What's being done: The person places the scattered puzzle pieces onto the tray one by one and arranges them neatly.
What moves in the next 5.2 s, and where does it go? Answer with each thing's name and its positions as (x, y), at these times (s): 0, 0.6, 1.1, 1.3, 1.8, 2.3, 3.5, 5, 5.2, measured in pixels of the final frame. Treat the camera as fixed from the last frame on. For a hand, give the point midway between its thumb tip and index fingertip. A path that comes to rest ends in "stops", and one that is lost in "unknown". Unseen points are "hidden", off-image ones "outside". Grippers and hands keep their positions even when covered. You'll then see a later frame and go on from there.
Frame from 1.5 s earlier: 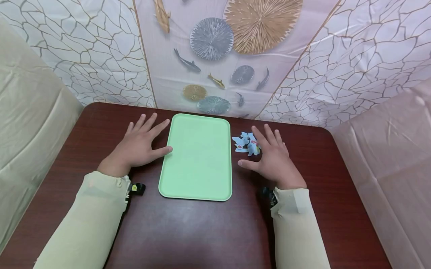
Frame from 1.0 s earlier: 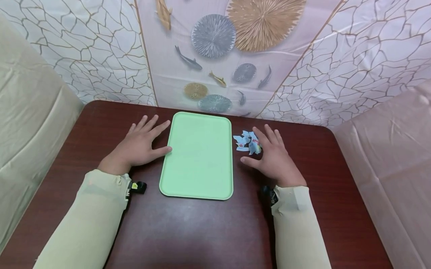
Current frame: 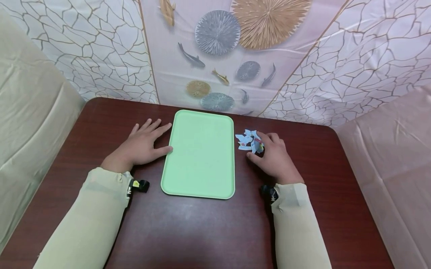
small light blue puzzle piece: (255, 146) (255, 147) (255, 148) (256, 148) (257, 149) (258, 150) (238, 142) (203, 130) (200, 128)
right hand: (257, 142) (257, 145) (257, 147) (258, 148) (259, 149) (260, 150) (239, 142) (206, 130) (203, 128)

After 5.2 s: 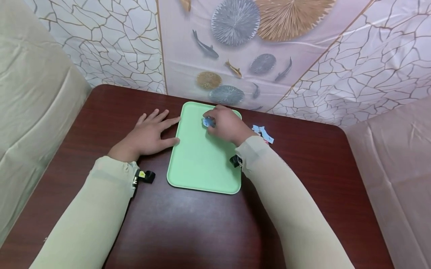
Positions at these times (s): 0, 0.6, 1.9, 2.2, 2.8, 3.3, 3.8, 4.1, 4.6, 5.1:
small light blue puzzle piece: (209, 122) (200, 115) (193, 114) stops
right hand: (211, 122) (202, 116) (196, 115) (196, 115) (202, 111) (215, 114) (235, 120) (248, 125) (264, 128) (267, 137)

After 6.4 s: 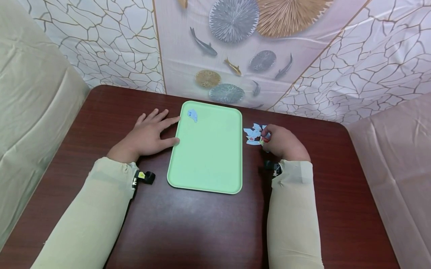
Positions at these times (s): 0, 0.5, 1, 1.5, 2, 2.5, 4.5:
red and yellow puzzle piece: (265, 139) (266, 138) (264, 131) (256, 122) (244, 119) (234, 120) (206, 114)
right hand: (268, 142) (267, 143) (265, 134) (259, 124) (246, 120) (236, 123) (210, 118)

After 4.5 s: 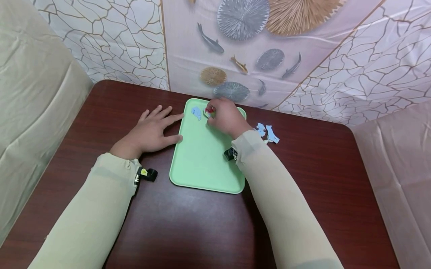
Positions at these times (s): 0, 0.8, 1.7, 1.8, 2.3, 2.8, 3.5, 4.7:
right hand: (215, 117) (215, 117) (218, 114) (219, 114) (229, 114) (242, 116) (256, 119) (275, 129)

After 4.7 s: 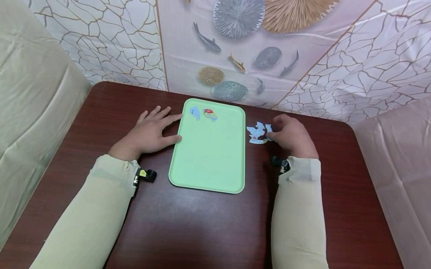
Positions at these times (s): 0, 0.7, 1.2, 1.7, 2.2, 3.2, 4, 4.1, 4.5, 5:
long light blue puzzle piece: (269, 129) (270, 129) (269, 130) (269, 127) (270, 118) (242, 115) (231, 121) stops
right hand: (275, 128) (272, 128) (272, 129) (271, 127) (271, 117) (243, 113) (234, 120) (233, 121) (230, 122) (229, 123)

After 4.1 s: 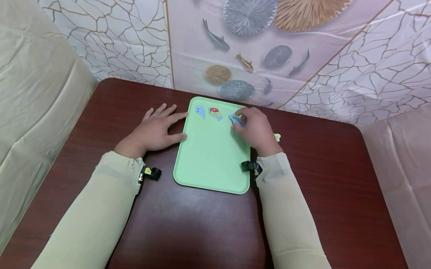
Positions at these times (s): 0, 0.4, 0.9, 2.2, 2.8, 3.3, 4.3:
right hand: (239, 120) (236, 122) (235, 122) (240, 121) (257, 123) (270, 125) (266, 132)

